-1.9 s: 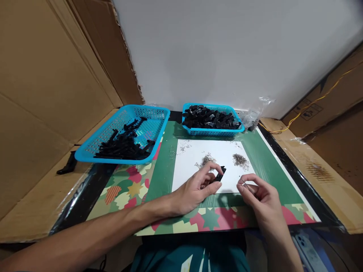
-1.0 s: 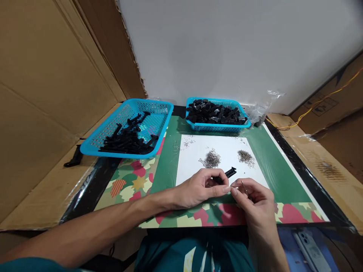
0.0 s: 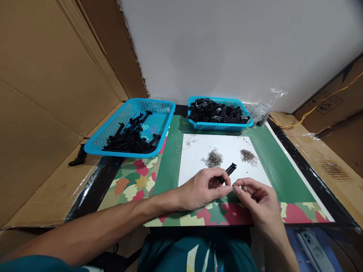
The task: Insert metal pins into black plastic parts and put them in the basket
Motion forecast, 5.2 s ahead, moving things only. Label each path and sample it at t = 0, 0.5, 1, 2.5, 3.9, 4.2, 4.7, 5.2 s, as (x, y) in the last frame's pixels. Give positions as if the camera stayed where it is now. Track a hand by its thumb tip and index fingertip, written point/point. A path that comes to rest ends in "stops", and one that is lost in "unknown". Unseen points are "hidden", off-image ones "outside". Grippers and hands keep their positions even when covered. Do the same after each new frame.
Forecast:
black plastic part: (228, 172) (230, 185) (229, 184) stops
thin metal needle tool: (247, 188) (254, 176) (247, 176) (251, 177) (245, 179) (244, 176) (242, 171) (241, 172)
left hand: (235, 188)/(231, 190) (234, 195)/(240, 180) (231, 193)/(236, 185) (229, 191)/(234, 190) (231, 190)/(236, 189) (233, 193)/(236, 188) (231, 192)/(234, 192) (225, 189)/(238, 188)
right hand: (235, 185)/(234, 189) (242, 176)/(243, 181) (235, 175)/(238, 181) (253, 165)/(242, 168) (235, 176)/(237, 185) (246, 170)/(239, 169) (242, 167)/(243, 171) (240, 167)/(242, 173)

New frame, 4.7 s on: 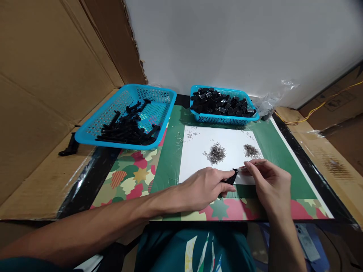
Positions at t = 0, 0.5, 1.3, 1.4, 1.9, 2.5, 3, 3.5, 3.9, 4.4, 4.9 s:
black plastic part: (231, 178) (231, 177) (207, 127) (204, 128) (208, 138) (209, 141) (208, 141) (207, 140) (200, 135) (203, 136) (206, 137)
left hand: (234, 187)/(236, 188) (227, 184)/(240, 184) (211, 135)/(209, 138) (208, 134)/(206, 137) (213, 144)/(212, 147) (213, 147)/(213, 150) (212, 147)/(212, 149) (211, 146)/(211, 146) (204, 139)/(203, 142) (207, 142)/(206, 144) (213, 144)/(216, 147)
right hand: (246, 162)/(246, 167) (243, 163)/(244, 168) (230, 159)/(229, 162) (226, 157)/(225, 159) (226, 155)/(225, 158) (226, 155)/(224, 157) (234, 151)/(230, 151) (223, 153)/(223, 159) (218, 140)/(219, 143) (219, 142)/(220, 144) (221, 138)/(224, 140)

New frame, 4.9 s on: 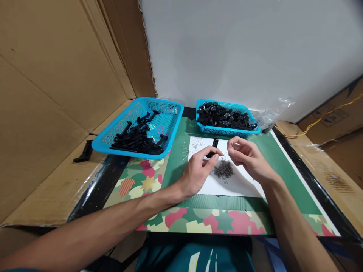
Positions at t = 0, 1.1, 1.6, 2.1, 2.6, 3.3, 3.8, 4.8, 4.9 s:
black plastic part: (213, 147) (216, 145) (217, 144) (219, 146) (219, 149) (217, 152) (215, 153) (211, 154) (210, 154)
left hand: (221, 155)/(223, 158) (219, 152)/(220, 157) (214, 155)/(216, 136) (221, 157)/(218, 138) (220, 159)/(221, 143) (218, 155)/(214, 146) (209, 156)/(210, 152) stops
right hand: (228, 149)/(230, 151) (225, 154)/(226, 156) (224, 155)/(219, 158) (224, 158)/(219, 160) (222, 161)/(215, 162) (223, 154)/(218, 156) (223, 140)/(218, 146) (213, 142)/(216, 151) (213, 143)/(215, 151)

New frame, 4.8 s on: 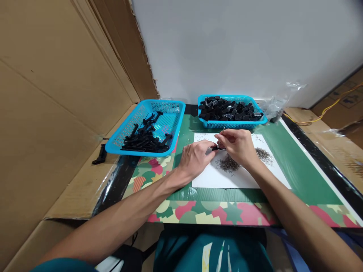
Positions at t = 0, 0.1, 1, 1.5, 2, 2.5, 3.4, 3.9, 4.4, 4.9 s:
black plastic part: (216, 148) (214, 148) (216, 81) (220, 90) hidden hidden hidden hidden hidden hidden
black plastic part: hidden hidden hidden hidden hidden hidden (144, 119) (172, 125) (219, 137) (222, 145)
left hand: (214, 151)/(215, 147) (213, 150)/(215, 147) (222, 84)/(219, 81) (225, 94)/(222, 90) (226, 92)/(224, 88) (226, 95)/(224, 90) (156, 114)/(153, 110) (161, 106)/(158, 101) (218, 130)/(217, 126) (219, 148)/(215, 146)
right hand: (216, 135)/(219, 144) (215, 136)/(218, 144) (230, 125)/(233, 139) (224, 129)/(229, 140) (223, 131)/(225, 140) (223, 131)/(226, 141) (233, 126)/(232, 136) (239, 134)/(235, 138) (241, 154)/(237, 156) (237, 154)/(235, 156)

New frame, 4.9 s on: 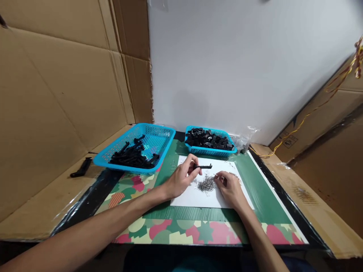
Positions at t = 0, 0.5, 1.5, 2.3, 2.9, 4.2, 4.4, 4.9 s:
black plastic part: (202, 167) (207, 169) (210, 174) (213, 177) (213, 182) stops
left hand: (200, 169)/(197, 168) (199, 178)/(208, 181) (203, 184)/(212, 186) (216, 188)/(218, 189) (218, 188)/(216, 192) (217, 192)/(215, 194) stops
right hand: (216, 178)/(215, 180) (217, 178)/(217, 180) (221, 179)/(222, 180) (219, 187)/(220, 190) (217, 194)/(213, 190) (220, 192)/(216, 191) (221, 190)/(218, 189) (218, 192)/(217, 194)

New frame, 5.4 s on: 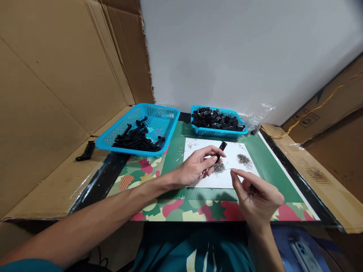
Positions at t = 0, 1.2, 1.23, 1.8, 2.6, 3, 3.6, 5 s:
black plastic part: (220, 150) (226, 161) (226, 161) (227, 163) (226, 165) (230, 164) stops
thin metal needle tool: (251, 196) (239, 201) (239, 202) (242, 205) (238, 204) (243, 197) (244, 193) (247, 206)
left hand: (221, 156)/(224, 158) (225, 181)/(226, 164) (225, 182)/(227, 165) (226, 184)/(226, 168) (226, 186)/(223, 170) (226, 177)/(225, 170) (224, 166)/(222, 175) (226, 179)/(223, 172)
right hand: (234, 174)/(231, 173) (226, 175)/(223, 176) (226, 175)/(223, 176) (228, 179)/(224, 176) (228, 179)/(222, 179) (227, 177)/(222, 178) (227, 174)/(223, 174) (230, 179)/(224, 181)

